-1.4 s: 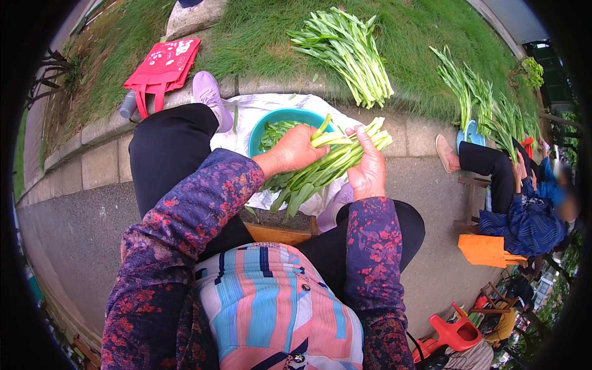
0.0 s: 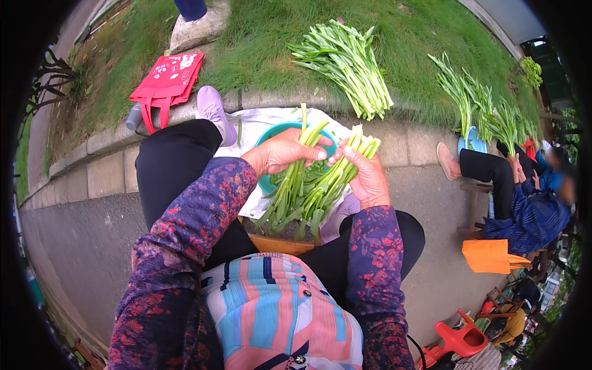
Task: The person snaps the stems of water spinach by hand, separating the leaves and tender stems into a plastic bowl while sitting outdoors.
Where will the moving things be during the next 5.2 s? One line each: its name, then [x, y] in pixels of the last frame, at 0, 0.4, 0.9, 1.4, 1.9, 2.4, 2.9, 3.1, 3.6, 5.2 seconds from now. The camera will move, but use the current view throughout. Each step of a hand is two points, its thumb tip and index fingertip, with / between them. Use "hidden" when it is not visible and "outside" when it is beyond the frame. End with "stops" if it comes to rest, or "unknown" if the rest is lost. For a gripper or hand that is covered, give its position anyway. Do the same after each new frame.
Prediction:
bunch of water spinach: [331, 181] [325, 177] [332, 180] [316, 179] [334, 178] [336, 181] [335, 179] [336, 178] [335, 173] [330, 177]
left hand: [327, 155]/[331, 147] [330, 157]/[336, 149] [323, 145]/[330, 132] [332, 140]/[339, 142] [308, 133]/[306, 134] [328, 161]/[329, 157] [335, 174]/[332, 169] [332, 169]/[330, 165] [327, 156]/[323, 153] [327, 156]/[324, 154]
right hand: [347, 148]/[342, 143] [342, 149]/[337, 140] [334, 153]/[335, 144] [319, 153]/[323, 142] [393, 153]/[390, 144] [394, 152]/[388, 142] [380, 146]/[374, 137] [379, 146]/[373, 137] [377, 145]/[375, 135] [363, 143]/[363, 136]

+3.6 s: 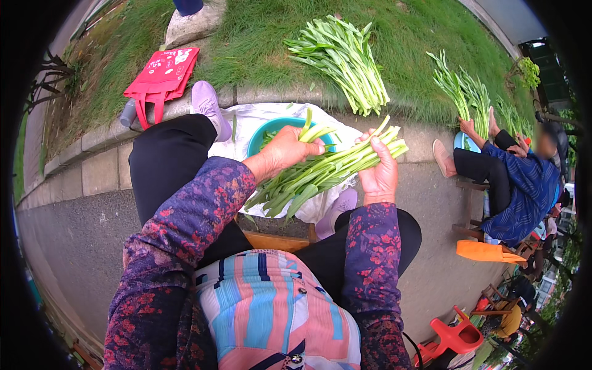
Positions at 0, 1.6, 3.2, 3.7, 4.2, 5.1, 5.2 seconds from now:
bunch of water spinach: [331, 168] [326, 172] [273, 127] [273, 105] [271, 137] [297, 165] [298, 166]
left hand: [323, 151]/[319, 148] [324, 151]/[320, 149] [298, 145]/[304, 134] [303, 132]/[305, 127] [284, 156]/[292, 145] [284, 190]/[297, 178] [282, 192]/[300, 180]
right hand: [374, 140]/[372, 130] [360, 138]/[360, 132] [369, 140]/[365, 138] [356, 155]/[353, 155] [348, 156]/[350, 155] [361, 158]/[363, 149] [361, 157]/[363, 149]

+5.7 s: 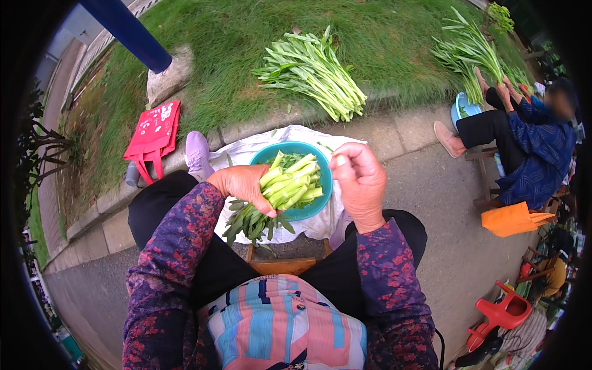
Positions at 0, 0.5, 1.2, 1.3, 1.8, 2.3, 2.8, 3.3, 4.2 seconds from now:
bunch of water spinach: [274, 194] [288, 171] [304, 186] [305, 184] [312, 183] [311, 180] [306, 182] [312, 187] [326, 182]
left hand: [273, 217]/[285, 201] [306, 176]/[305, 158] [317, 174]/[321, 168] [316, 165]/[321, 161] [297, 143]/[300, 147] [300, 137]/[308, 141] [307, 142]/[313, 140] [279, 126]/[289, 127] [274, 132]/[278, 130]
right hand: [335, 157]/[335, 156] [322, 157]/[327, 135] [325, 143]/[313, 142] [327, 143]/[315, 141] [329, 142]/[327, 137] [306, 157]/[308, 148] [312, 152]/[313, 142] [332, 147]/[328, 142] [337, 148]/[333, 141]

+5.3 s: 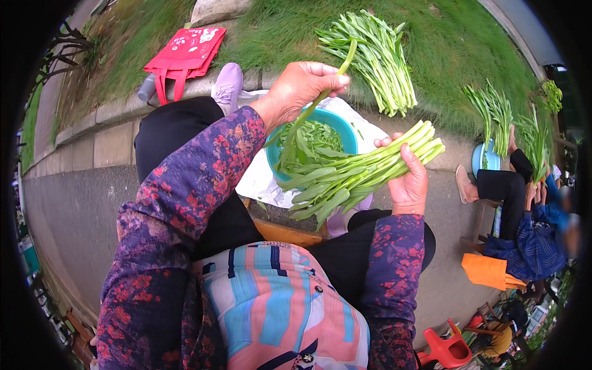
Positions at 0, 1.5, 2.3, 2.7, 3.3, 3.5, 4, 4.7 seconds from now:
bunch of water spinach: [361, 170] [365, 154] [381, 135] [383, 124] [387, 131] [383, 127] [387, 139] [373, 141]
left hand: [346, 80]/[345, 84] [331, 92]/[332, 95] [322, 127]/[320, 121] [335, 146]/[344, 133] [341, 173]/[357, 165] [347, 175]/[354, 166] [356, 113]/[348, 109] [340, 128]/[346, 125]
right hand: [405, 146]/[396, 134] [445, 155]/[438, 142] [447, 173]/[433, 159] [448, 173]/[436, 157] [449, 175]/[436, 159] [448, 173]/[435, 158] [448, 167]/[433, 154] [438, 160]/[425, 152]

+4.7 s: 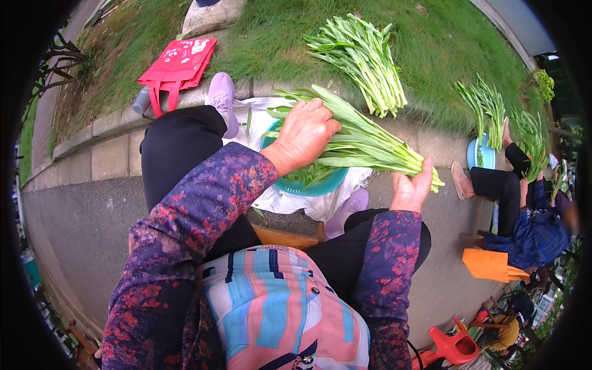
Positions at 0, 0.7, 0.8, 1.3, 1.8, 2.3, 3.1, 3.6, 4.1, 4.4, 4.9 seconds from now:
bunch of water spinach: [363, 142] [356, 143] [357, 142] [359, 135] [383, 143] [381, 158] [382, 141] [380, 143] [379, 142] [371, 138] [372, 143]
left hand: [329, 132]/[335, 128] [336, 135]/[333, 133] [337, 136]/[333, 136] [344, 143]/[342, 142] [301, 116]/[297, 114] [326, 153]/[333, 140] [354, 200]/[374, 177] [358, 221]/[364, 211] [325, 114]/[339, 90] [323, 112]/[322, 94] [331, 134]/[339, 121]
right hand: [429, 157]/[417, 150] [427, 154]/[412, 146] [428, 154]/[412, 146] [434, 160]/[424, 151] [459, 178]/[452, 165] [464, 180]/[456, 162] [463, 181]/[456, 166] [463, 182]/[456, 166] [444, 172]/[433, 161] [441, 172]/[429, 160] [436, 168]/[425, 159]

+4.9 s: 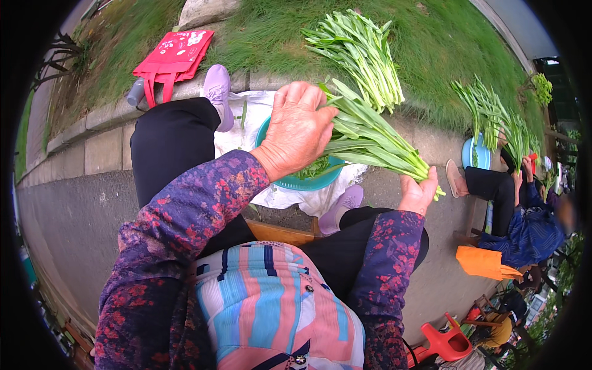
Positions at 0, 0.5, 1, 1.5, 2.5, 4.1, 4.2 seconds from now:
bunch of water spinach: [370, 139] [358, 145] [354, 150] [352, 155] [356, 151] [329, 159] [329, 158]
left hand: [330, 128]/[339, 115] [328, 130]/[329, 117] [323, 139]/[326, 126] [324, 147]/[326, 127] [339, 133]/[337, 130] [344, 177]/[351, 125] [343, 178]/[351, 128]
right hand: [433, 166]/[421, 156] [425, 161]/[413, 154] [425, 162]/[413, 156] [424, 164]/[411, 159] [418, 157]/[407, 153] [349, 138]/[341, 124] [348, 137]/[341, 123]

